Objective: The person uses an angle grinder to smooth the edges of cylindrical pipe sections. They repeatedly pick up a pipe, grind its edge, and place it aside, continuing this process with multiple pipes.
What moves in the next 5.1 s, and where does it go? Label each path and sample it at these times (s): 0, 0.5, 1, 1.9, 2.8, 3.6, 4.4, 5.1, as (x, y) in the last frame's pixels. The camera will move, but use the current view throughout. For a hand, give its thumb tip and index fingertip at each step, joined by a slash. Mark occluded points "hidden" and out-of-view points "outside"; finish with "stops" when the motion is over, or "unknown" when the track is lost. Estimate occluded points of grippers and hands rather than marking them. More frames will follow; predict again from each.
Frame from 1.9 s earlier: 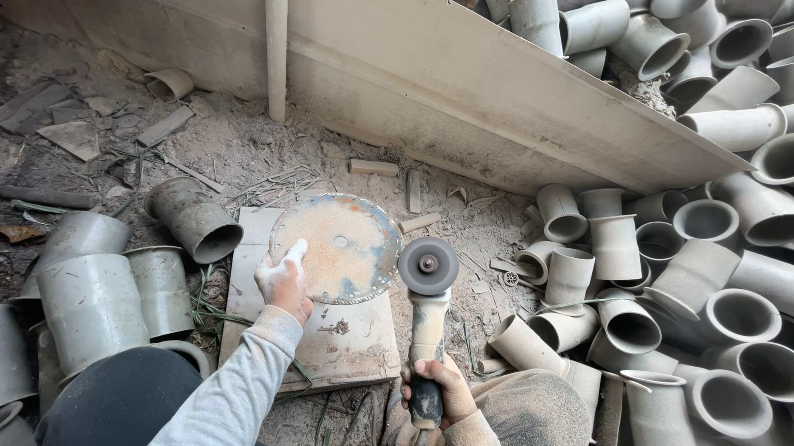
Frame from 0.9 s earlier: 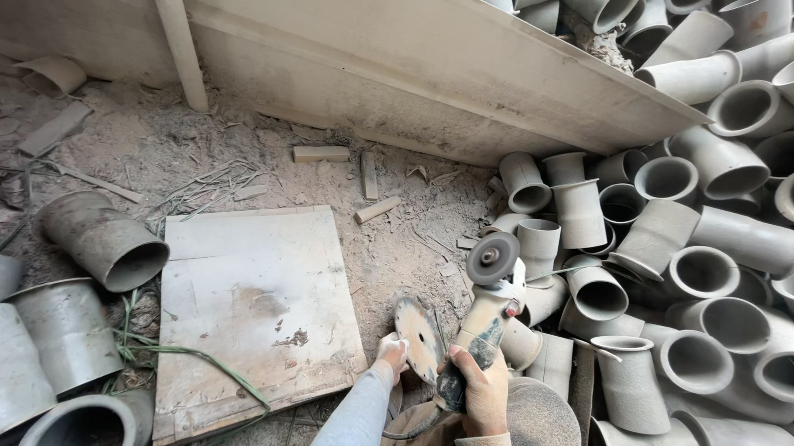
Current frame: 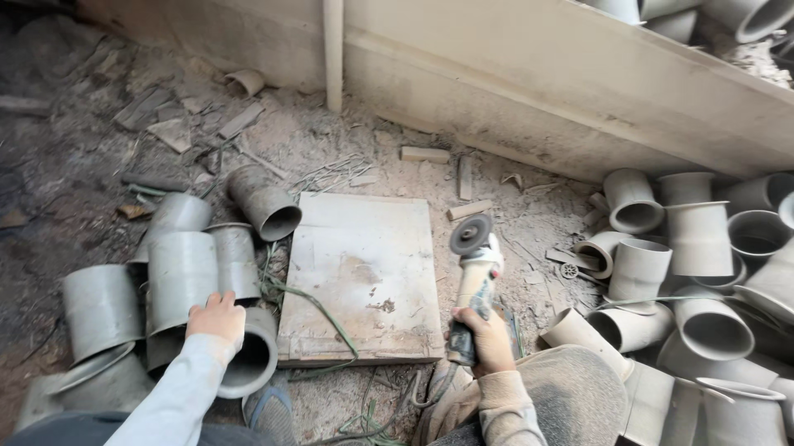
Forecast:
angle grinder: (474, 282) (465, 283) (417, 252) (410, 247) (411, 252) (412, 258) (414, 266) (414, 268)
gray flanged pipe section: (246, 351) (369, 267) (371, 277) stops
left hand: (232, 327)/(236, 321) (357, 289)/(360, 277) (360, 302)/(352, 273) stops
right hand: (458, 311)/(458, 312) (447, 315)/(453, 314) (403, 283)/(411, 282) (398, 274)/(406, 274) (399, 282)/(407, 279) (402, 290)/(412, 289) (403, 298)/(414, 295) (404, 305)/(415, 299)

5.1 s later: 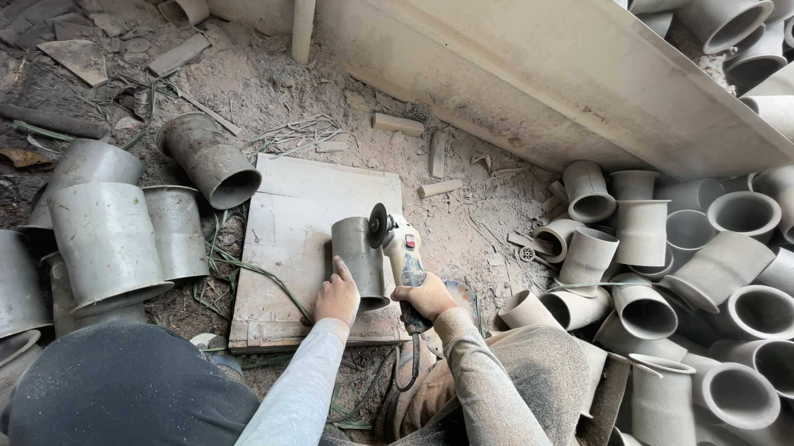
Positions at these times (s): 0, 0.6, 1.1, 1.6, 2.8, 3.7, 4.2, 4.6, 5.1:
angle grinder: (404, 258) (405, 264) (406, 269) (407, 273) (408, 286) (409, 292) (411, 298) (411, 301) (412, 307)
right hand: (395, 296)/(404, 290) (394, 304)/(404, 297) (395, 310)/(406, 305) (397, 316)/(408, 309) (399, 329)/(412, 323) (399, 338)/(410, 329) (400, 344)/(413, 332) (401, 347)/(412, 338) (402, 353)/(415, 340)

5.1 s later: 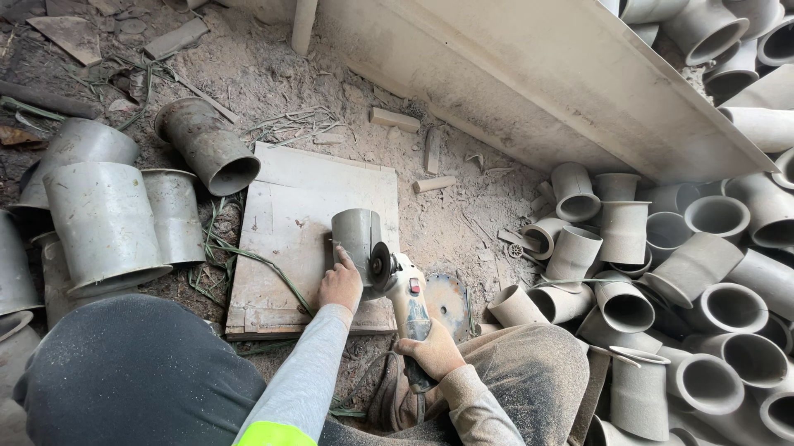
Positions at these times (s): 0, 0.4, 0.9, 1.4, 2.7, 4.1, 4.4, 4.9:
angle grinder: (409, 301) (408, 308) (463, 290) (457, 291) (457, 295) (436, 286) (436, 282) (416, 254)
gray flanged pipe section: (357, 251) (357, 251) (350, 269) (352, 269) hidden hidden hidden hidden
gray flanged pipe section: (107, 227) (107, 227) (107, 227) (107, 227) hidden (335, 281) (342, 276) (344, 266)
left hand: (347, 274)/(335, 246) (346, 272)/(336, 247) (325, 274)/(327, 248) (335, 268)/(335, 240) (363, 74)/(359, 31) (324, 311)/(322, 266) (329, 318)/(330, 265) (329, 292)/(323, 256)
right hand: (399, 346)/(411, 334) (401, 351)/(415, 337) (445, 317)/(445, 317) (440, 320)/(436, 320) (440, 322)/(439, 321) (417, 323)/(447, 316) (417, 322)/(446, 313) (400, 290)/(410, 282)

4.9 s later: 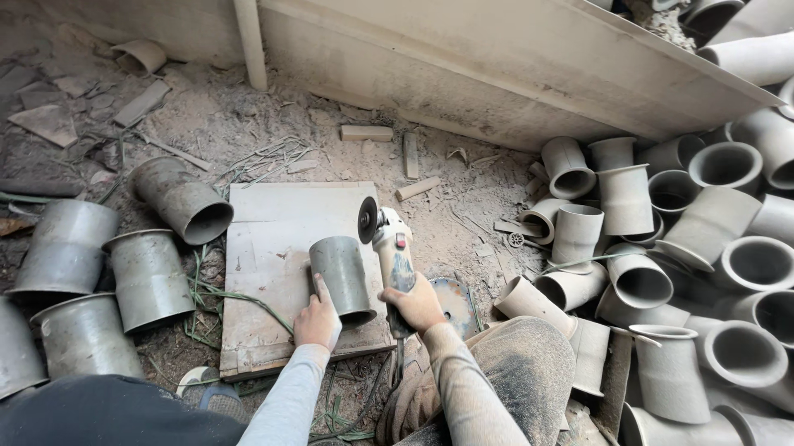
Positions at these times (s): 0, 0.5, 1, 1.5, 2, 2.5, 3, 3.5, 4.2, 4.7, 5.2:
angle grinder: (395, 256) (373, 237) (369, 239) (368, 239) (368, 242) (371, 246) (373, 249) (374, 251) (375, 255) (376, 259) (378, 262)
right hand: (383, 295)/(394, 285) (367, 271)/(377, 264) (364, 272)/(376, 265) (363, 273)/(376, 265) (364, 276)/(375, 267) (366, 280)/(381, 269) (368, 286)/(382, 274) (369, 288)/(384, 276) (372, 294)/(386, 281) (372, 297)/(390, 284) (374, 302)/(391, 286)

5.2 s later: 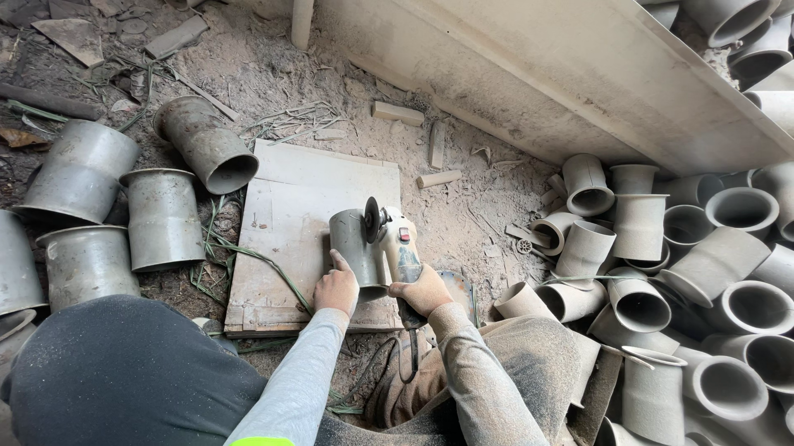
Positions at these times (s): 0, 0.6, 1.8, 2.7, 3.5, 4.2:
angle grinder: (399, 251) (400, 256) (404, 269) (404, 275) (405, 281) (407, 287)
right hand: (390, 291)/(406, 278) (391, 297)/(406, 284) (395, 310)/(413, 295) (396, 318)/(417, 304) (398, 326)/(420, 309) (400, 334)/(421, 316)

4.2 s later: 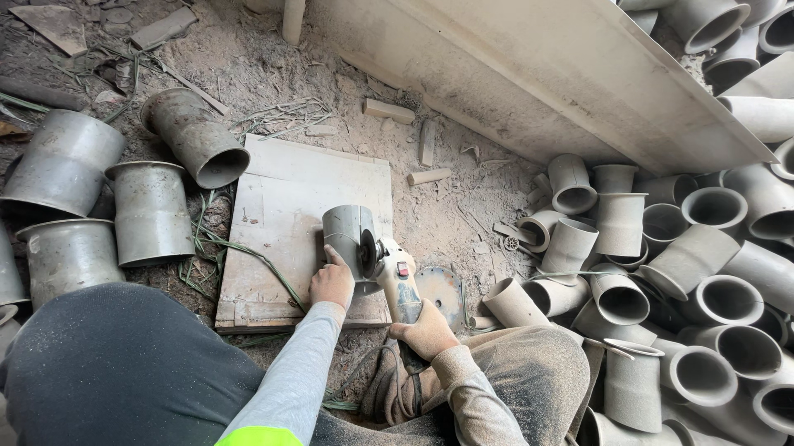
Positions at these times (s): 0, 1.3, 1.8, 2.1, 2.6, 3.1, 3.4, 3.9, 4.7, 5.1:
angle grinder: (398, 284) (444, 279) (443, 292) (446, 290) (507, 296) (532, 275) (524, 278) (491, 289) (431, 265) (419, 262)
large rusty metal disc: (438, 296) (438, 296) (438, 296) (438, 296) (438, 296) (424, 309) (418, 312) (388, 243) (309, 209) (309, 208)
gray flanged pipe section: (351, 248) (345, 251) (339, 272) (348, 288) hidden hidden hidden hidden hidden hidden
left hand: (338, 269)/(322, 243) (321, 269)/(312, 242) (319, 277)/(313, 271) (362, 233)/(362, 228) (449, 176)/(444, 176) (409, 330)/(394, 302) (410, 318)/(387, 312) (364, 222)/(357, 213) (277, 188)/(273, 178) (276, 186)/(260, 169)
right hand: (392, 331)/(412, 312) (428, 314)/(435, 309) (431, 320)/(429, 320) (428, 315)/(428, 313) (486, 323)/(482, 322) (507, 298)/(524, 299) (501, 299)/(523, 299) (476, 315)/(472, 311) (429, 318)/(455, 300) (432, 310)/(451, 284)

